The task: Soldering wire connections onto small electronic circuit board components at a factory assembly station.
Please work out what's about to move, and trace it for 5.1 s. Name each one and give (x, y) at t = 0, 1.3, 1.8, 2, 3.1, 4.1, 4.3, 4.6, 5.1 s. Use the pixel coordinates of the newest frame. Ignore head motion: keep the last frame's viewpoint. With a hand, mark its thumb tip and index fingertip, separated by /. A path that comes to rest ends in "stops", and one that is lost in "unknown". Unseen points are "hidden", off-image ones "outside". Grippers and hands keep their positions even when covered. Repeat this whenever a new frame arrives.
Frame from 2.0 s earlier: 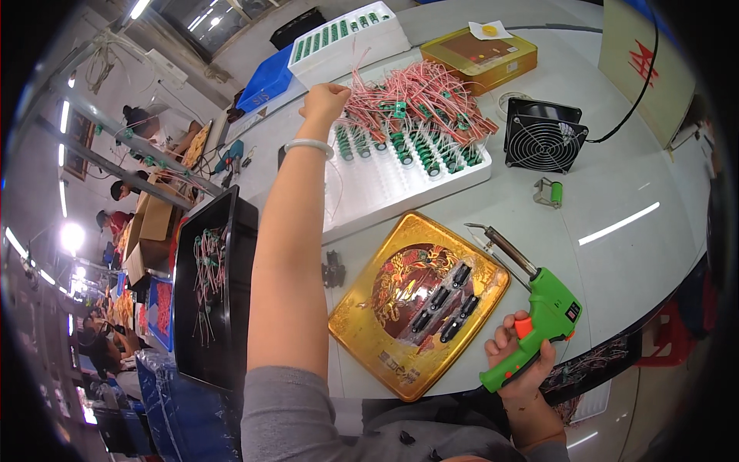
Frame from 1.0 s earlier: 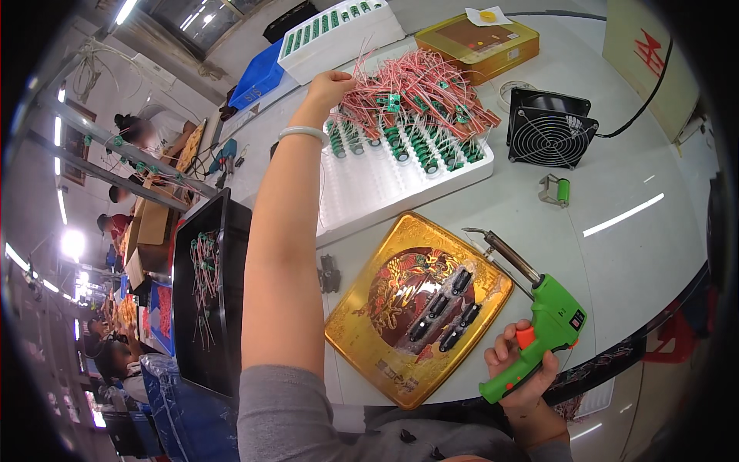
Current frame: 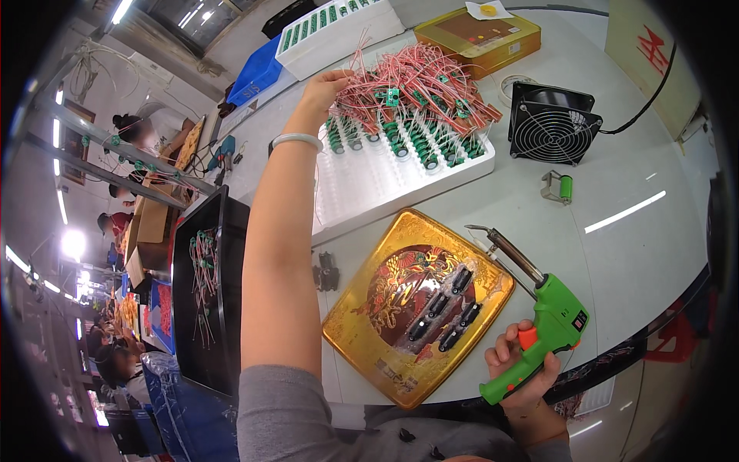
green soldering gun: (553, 314) hidden (552, 310) (562, 308) (562, 307) (568, 306) (565, 318) (550, 401) (502, 418)
small green circuit board with red and white wires: (312, 178) (312, 178) (312, 178) (312, 178) (312, 178) (99, 376) (219, 447) (371, 427) (424, 426)
left hand: (348, 82)/(354, 77) (353, 97)/(351, 92) (339, 95)/(343, 97) (358, 97)/(358, 95) (277, 121)/(281, 120) (124, 260)/(122, 249) (229, 416)/(222, 397) (355, 447)/(352, 435) (413, 447)/(404, 437)

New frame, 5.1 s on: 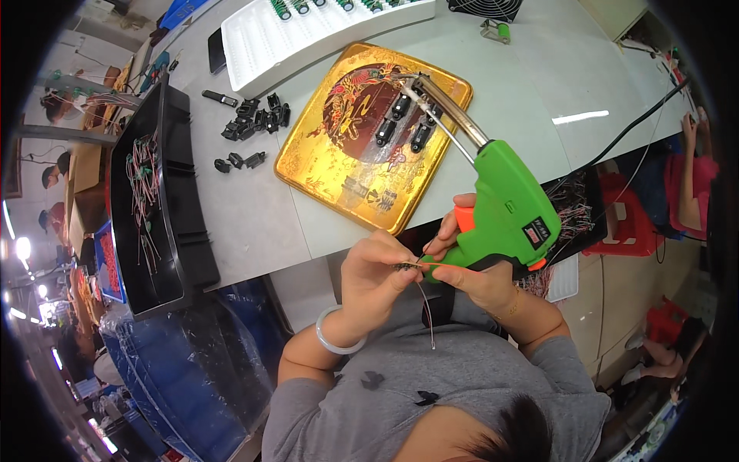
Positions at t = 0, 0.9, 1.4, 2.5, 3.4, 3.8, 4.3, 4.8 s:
green soldering gun: (508, 202) (510, 208) (543, 172) (560, 196) (547, 213) (546, 214) (544, 215) (542, 221)
small green circuit board with red and white wires: (412, 268) (417, 272) (284, 177) (374, 165) (374, 175) stops
left hand: (413, 275)/(399, 258) (423, 267)/(420, 259) (329, 151)/(317, 155) (407, 145)/(399, 146) (410, 155)/(402, 157) stops
right hand: (432, 278)/(452, 202) (437, 264)/(442, 241) (506, 216)/(496, 165) (532, 244)/(522, 198) (530, 251)/(515, 241) unknown

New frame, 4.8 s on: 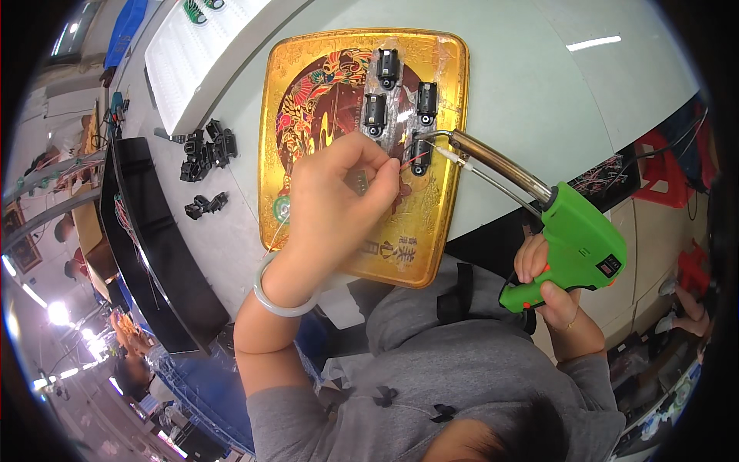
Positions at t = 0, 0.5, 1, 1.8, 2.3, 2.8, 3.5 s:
green soldering gun: (580, 236) (607, 239) (609, 233) (605, 231) (608, 208) (605, 213) (586, 218)
small green circuit board with red and white wires: (358, 180) (359, 176) (359, 174) (282, 208) (352, 181) (306, 212) (270, 224)
gold decorated tin with taped black holders: (365, 150) (365, 150) (365, 150) (365, 150) (349, 146) (345, 158) (332, 171)
left hand: (391, 167)/(382, 172) (391, 164)/(383, 169) (391, 162)/(381, 169) (401, 179)/(395, 168) (398, 210)/(400, 206) (390, 229)/(390, 224) (386, 222)/(379, 229)
right hand: (545, 288)/(536, 274) (582, 308)/(547, 244) (589, 300)/(548, 229) (592, 298)/(549, 230) (604, 275)/(555, 216) (601, 282)/(554, 221) (590, 280)/(545, 245)

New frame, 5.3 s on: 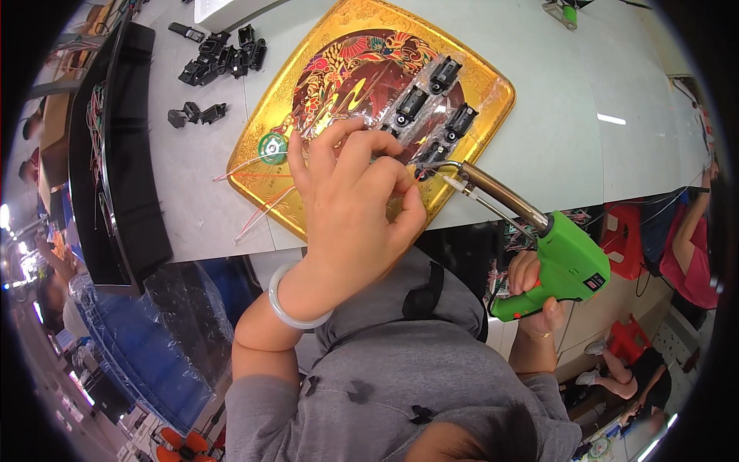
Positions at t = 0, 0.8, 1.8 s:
green soldering gun: (568, 256) (583, 265) (587, 254)
right hand: (557, 308)/(526, 287) (566, 316)/(533, 273) (575, 304)/(543, 259)

